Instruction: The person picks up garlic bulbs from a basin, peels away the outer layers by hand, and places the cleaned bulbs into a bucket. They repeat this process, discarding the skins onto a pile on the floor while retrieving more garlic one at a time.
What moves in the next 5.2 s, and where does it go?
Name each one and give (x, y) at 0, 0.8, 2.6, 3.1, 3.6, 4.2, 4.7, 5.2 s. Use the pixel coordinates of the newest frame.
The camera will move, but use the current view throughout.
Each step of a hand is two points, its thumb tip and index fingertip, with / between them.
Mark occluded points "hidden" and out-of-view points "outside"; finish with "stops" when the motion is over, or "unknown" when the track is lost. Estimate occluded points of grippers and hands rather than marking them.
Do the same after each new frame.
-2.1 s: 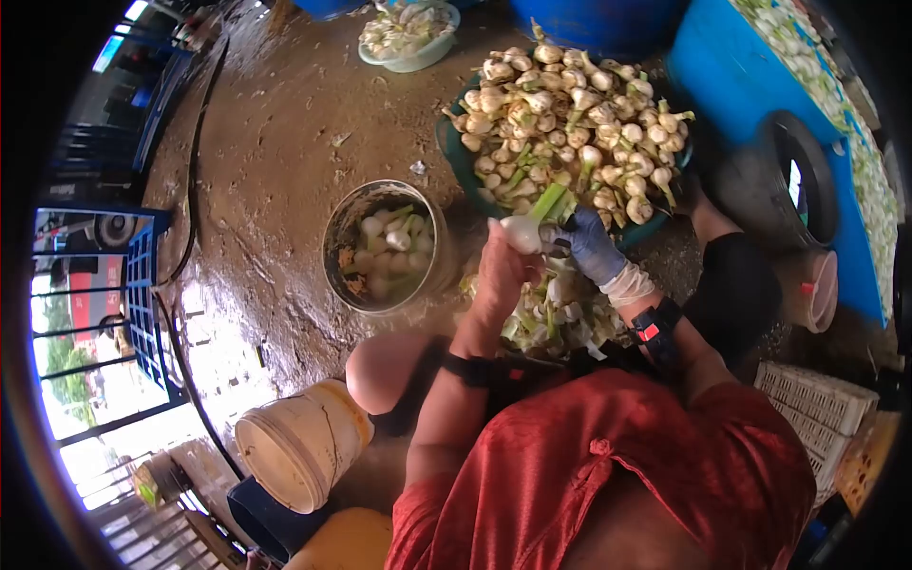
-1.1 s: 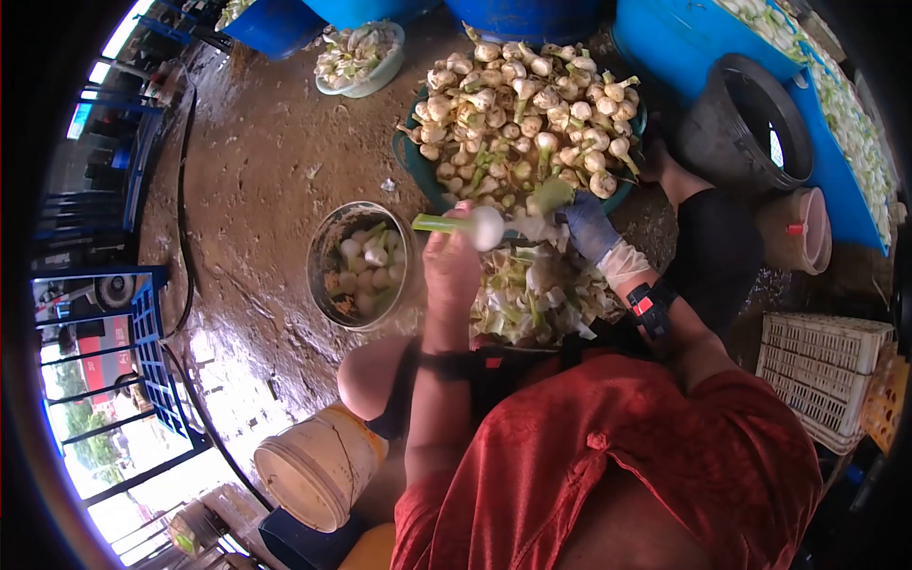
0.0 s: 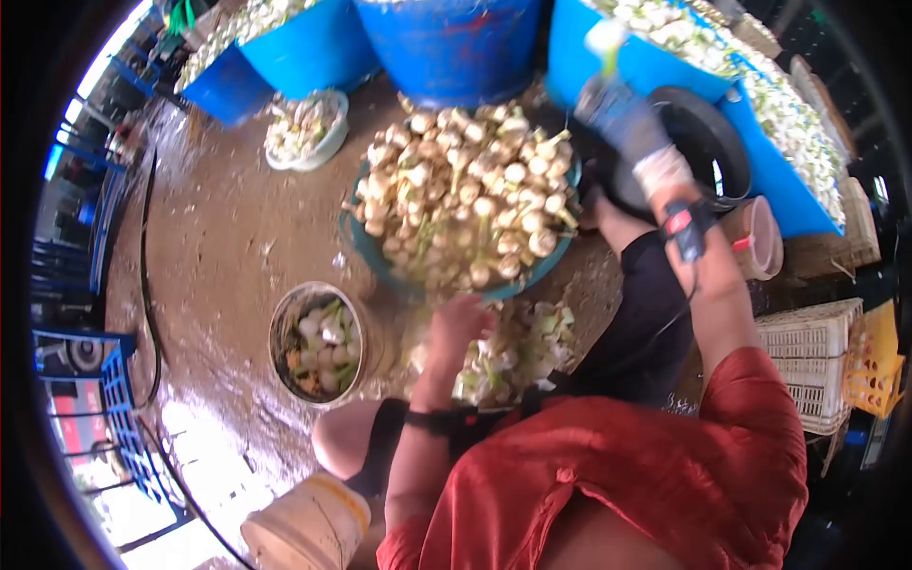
garlic bulb with green stalk: hidden (463, 216) (481, 310) (462, 303) (466, 304) (458, 303) (463, 308) (453, 310)
left hand: (478, 305)/(482, 299) (471, 294)/(470, 288) (467, 316)/(461, 289) (484, 316)/(451, 295) (483, 320)/(461, 295) (437, 305)/(454, 291) (440, 303)/(468, 299) (454, 306)/(456, 298)
right hand: (572, 135)/(564, 130) (475, 229)/(479, 227) (471, 280)/(468, 274) (455, 284)/(460, 285) (473, 290)/(467, 285) (479, 299)/(476, 286) (479, 296)/(474, 287) (486, 285)/(484, 275)

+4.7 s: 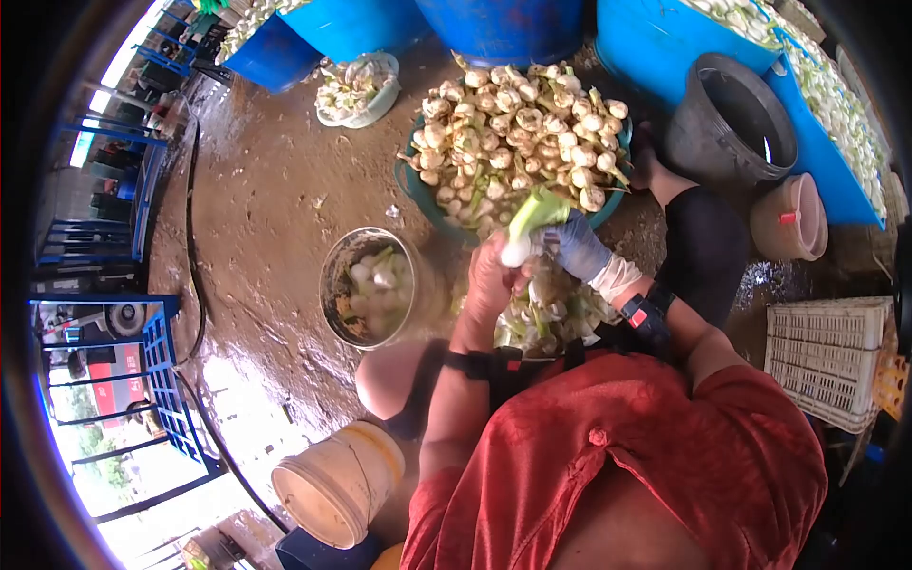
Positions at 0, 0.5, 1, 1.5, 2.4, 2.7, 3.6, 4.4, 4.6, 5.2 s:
garlic bulb with green stalk: (517, 248) (507, 249) (506, 259) (501, 271) (481, 242) (498, 255) (499, 262) (356, 287) hidden hidden
garlic bulb with green stalk: hidden hidden hidden hidden (556, 216) (556, 216) (556, 216) (556, 216) (543, 222) (504, 239)
small paring knife: hidden hidden (539, 256) (530, 270) hidden hidden hidden hidden hidden (517, 218)
left hand: (496, 234)/(523, 236) (509, 239)/(511, 232) (479, 246)/(502, 212) (476, 243)/(505, 228) (452, 238)/(470, 228) (475, 233)/(484, 232) (475, 236)/(487, 239) (362, 289)/(385, 266) (418, 247)/(436, 241) (519, 244)/(498, 227)
right hand: (534, 232)/(529, 224) (541, 225)/(538, 216) (528, 267)/(513, 227) (521, 281)/(530, 260) (542, 292)/(530, 273) (512, 267)/(509, 228) (527, 277)/(523, 260) (540, 261)/(536, 250) (541, 221)/(541, 207) (509, 214)/(511, 224)

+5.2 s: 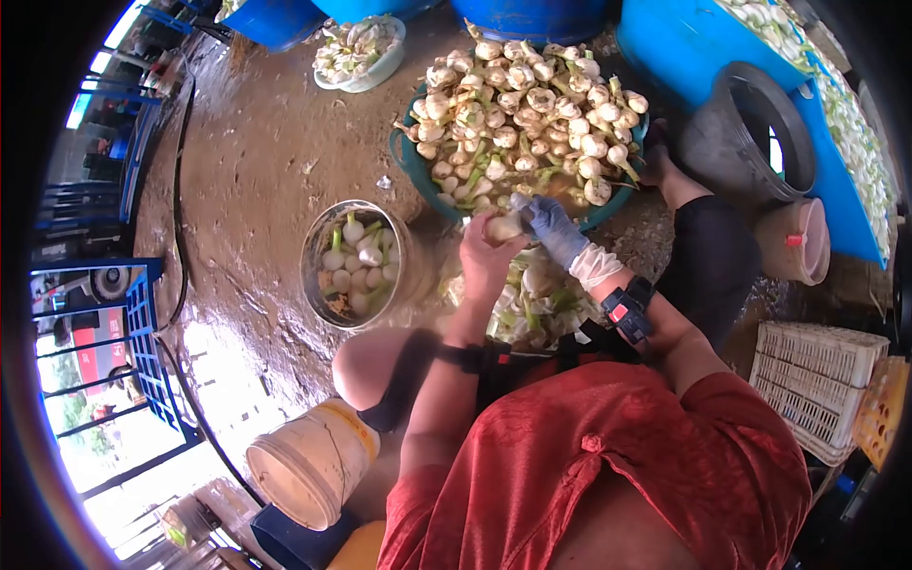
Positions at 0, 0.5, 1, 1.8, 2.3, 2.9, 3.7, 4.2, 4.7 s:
garlic bulb with green stalk: (503, 227) (503, 232) (499, 230) (497, 241) (495, 248) (502, 254) (518, 247) (541, 204) outside
small paring knife: (520, 207) (526, 221) (527, 250) (527, 246) (528, 244) hidden hidden hidden hidden
left hand: (520, 235)/(498, 213) (516, 242)/(495, 219) (499, 225)/(516, 226) (485, 231)/(497, 217) (479, 229)/(498, 215) (485, 231)/(489, 224) (506, 228)/(518, 230) (509, 212)/(509, 201) (515, 219)/(518, 214)
right hand: (512, 201)/(512, 211) (517, 220)/(514, 218) (524, 236)/(523, 219) (544, 231)/(546, 217) (516, 262)/(511, 221) (536, 278)/(541, 272) (558, 245)/(545, 230) (560, 236)/(557, 242) (704, 26)/(688, 19)

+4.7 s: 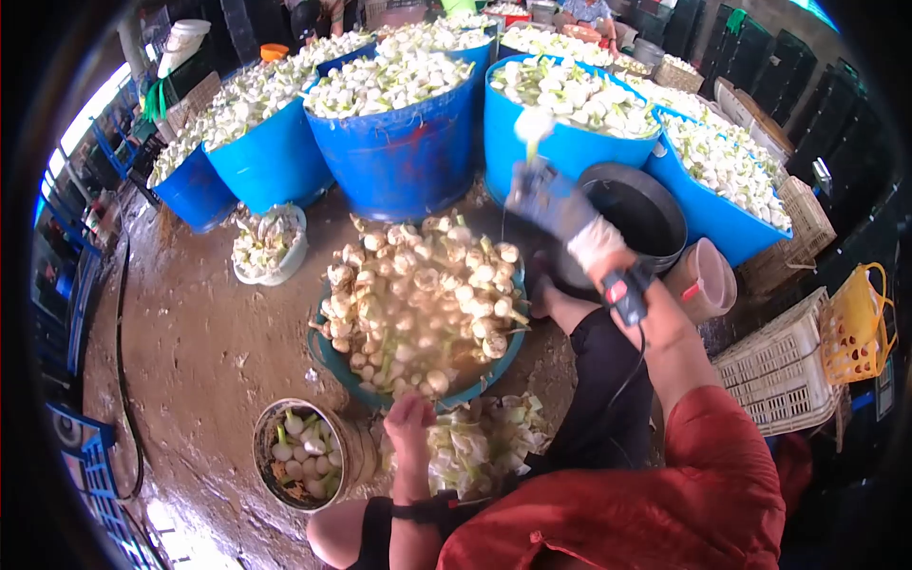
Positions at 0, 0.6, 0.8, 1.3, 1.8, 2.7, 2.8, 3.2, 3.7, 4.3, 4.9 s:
garlic bulb with green stalk: hidden (437, 379) (437, 379) (435, 380) (415, 396) (423, 420) (422, 425) (423, 418) (448, 425) (417, 439) (461, 382)
left hand: (422, 400)/(424, 395) (479, 433)/(468, 416) (474, 428)/(464, 412) (454, 419)/(447, 408) (420, 401)/(409, 387) (419, 423)/(419, 401) (402, 417)/(413, 401) (416, 412)/(427, 411) (461, 436)/(446, 410) (401, 426)/(424, 417) (433, 408)/(449, 419)
right hand: (534, 174)/(519, 176) (439, 350)/(441, 337) (448, 367)/(450, 363) (433, 388)/(432, 372) (425, 399)/(414, 381) (464, 400)/(471, 395) (470, 407)/(475, 400) (440, 422)/(434, 409) (462, 424)/(455, 420) (479, 388)/(464, 379) (475, 365)/(474, 366)

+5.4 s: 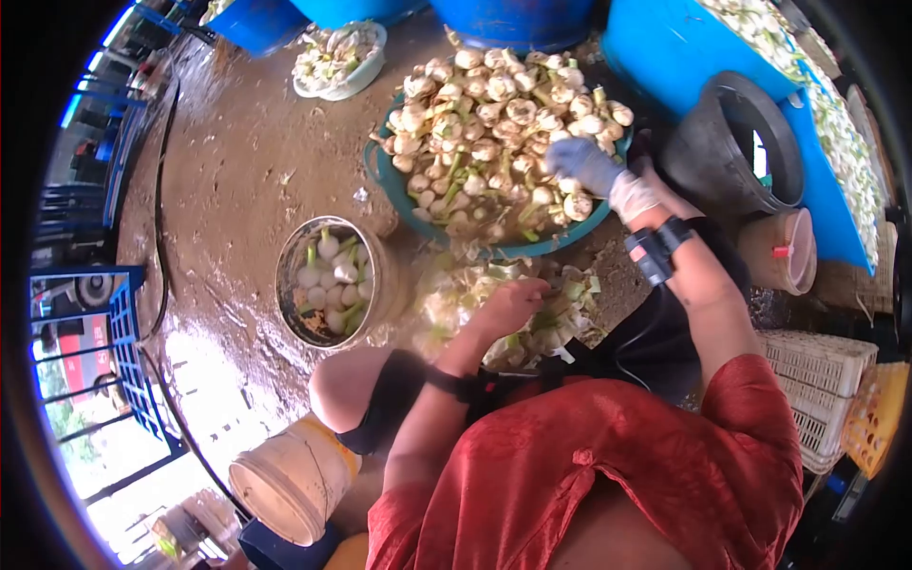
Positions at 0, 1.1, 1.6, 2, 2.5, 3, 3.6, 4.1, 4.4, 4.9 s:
small garlic bulb with thin stalk: hidden (491, 248) (495, 275) (498, 287) (509, 278) (503, 285) (511, 293) (490, 304) (484, 300) (463, 303)
left hand: (540, 299)/(543, 285) (500, 254)/(491, 239) (512, 293)/(490, 258) (519, 306)/(500, 276) (532, 304)/(516, 275) (512, 286)/(509, 265) (527, 308)/(521, 276) (510, 315)/(499, 300) (490, 306)/(481, 299) (469, 322)/(458, 317)
right hand: (551, 158)/(550, 158) (515, 232)/(510, 229) (518, 272)/(522, 268) (517, 280)/(523, 278) (543, 261)/(544, 264) (521, 291)/(521, 279) (528, 302)/(519, 291) (509, 309)/(511, 301) (497, 306)/(491, 297) (484, 297)/(480, 293)

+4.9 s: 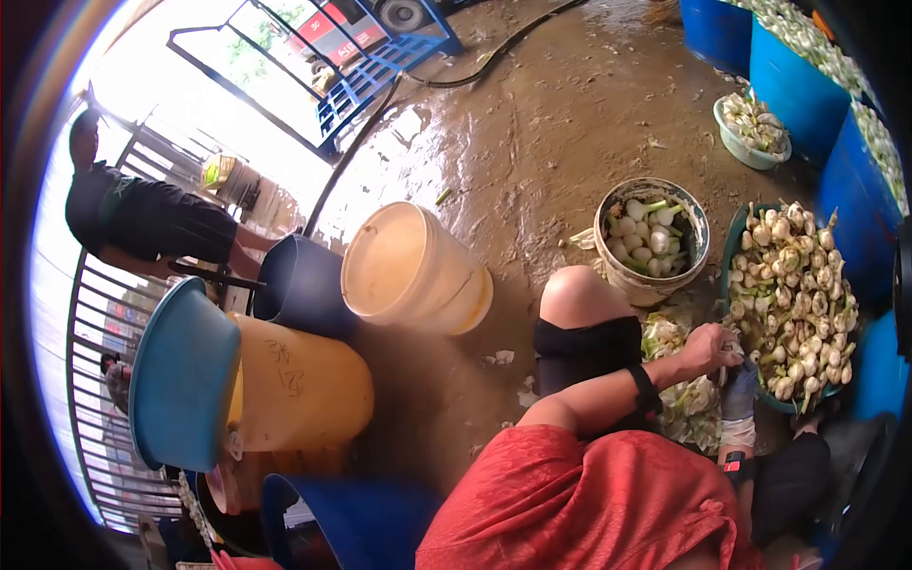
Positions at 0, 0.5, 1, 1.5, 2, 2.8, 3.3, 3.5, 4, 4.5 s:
small garlic bulb with thin stalk: (728, 349) (738, 343) (751, 350) (745, 359) (717, 290) hidden hidden hidden hidden hidden
large garlic bulb: hidden hidden hidden hidden hidden (761, 326) (764, 333) (762, 341) (752, 347) (759, 344)
small paring knife: hidden hidden (763, 359) (767, 362) hidden hidden hidden (772, 359) (750, 379) (733, 393)
left hand: (736, 360)/(730, 351) (740, 346)/(753, 337) (753, 362)/(765, 346) (747, 365)/(750, 361) (704, 267)/(732, 283) (748, 326)/(747, 329) (765, 341)/(766, 319) (763, 358)/(765, 327) (753, 367)/(757, 339) (760, 321)/(765, 327)
right hand: (730, 363)/(725, 358) (759, 363)/(755, 350) (737, 370)/(738, 361) (742, 383)/(745, 379) (772, 390)/(765, 384) (780, 333)/(778, 331) (782, 348)/(781, 339) (770, 353)/(773, 346) (763, 360)/(763, 360) (741, 395)/(738, 394)

